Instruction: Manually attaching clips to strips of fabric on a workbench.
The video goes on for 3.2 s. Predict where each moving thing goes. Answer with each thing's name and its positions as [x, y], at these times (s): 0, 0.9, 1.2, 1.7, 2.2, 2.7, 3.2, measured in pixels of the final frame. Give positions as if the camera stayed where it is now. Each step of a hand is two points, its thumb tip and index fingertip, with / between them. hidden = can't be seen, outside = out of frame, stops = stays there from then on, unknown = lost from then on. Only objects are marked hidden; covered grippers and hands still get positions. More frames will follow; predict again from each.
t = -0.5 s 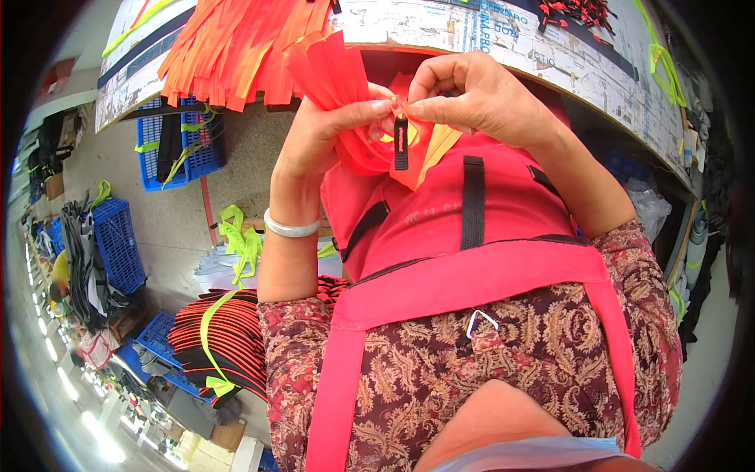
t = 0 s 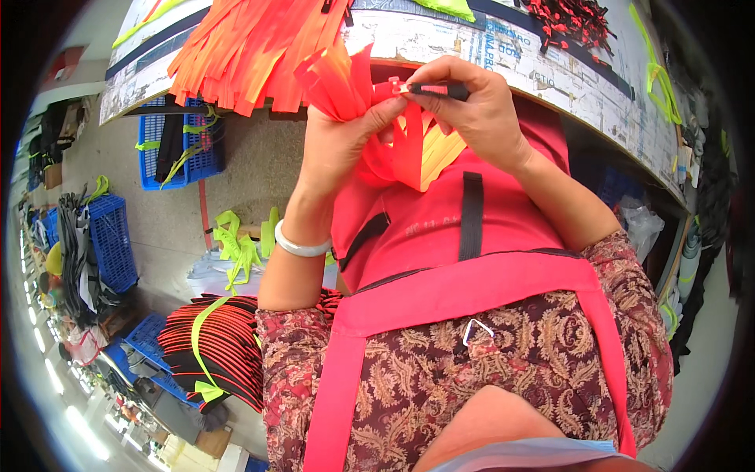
bundle of orange fabric strips: [363, 113] [367, 128] [368, 125] [367, 122] [368, 123] [357, 125] [354, 127]
red clip with black pull tab: [432, 90] [407, 137] [409, 138] [406, 136] [405, 132] [400, 129] [396, 135]
left hand: [400, 106]/[396, 97] [390, 118]/[387, 108] [393, 125]/[393, 114] [395, 113]/[394, 96] [394, 111]/[395, 94] [388, 110]/[391, 99] [376, 103]/[382, 94]
right hand: [416, 93]/[413, 89] [403, 118]/[404, 102] [403, 118]/[404, 101] [405, 112]/[404, 99] [406, 112]/[405, 94] [408, 106]/[406, 105] [409, 121]/[409, 126]

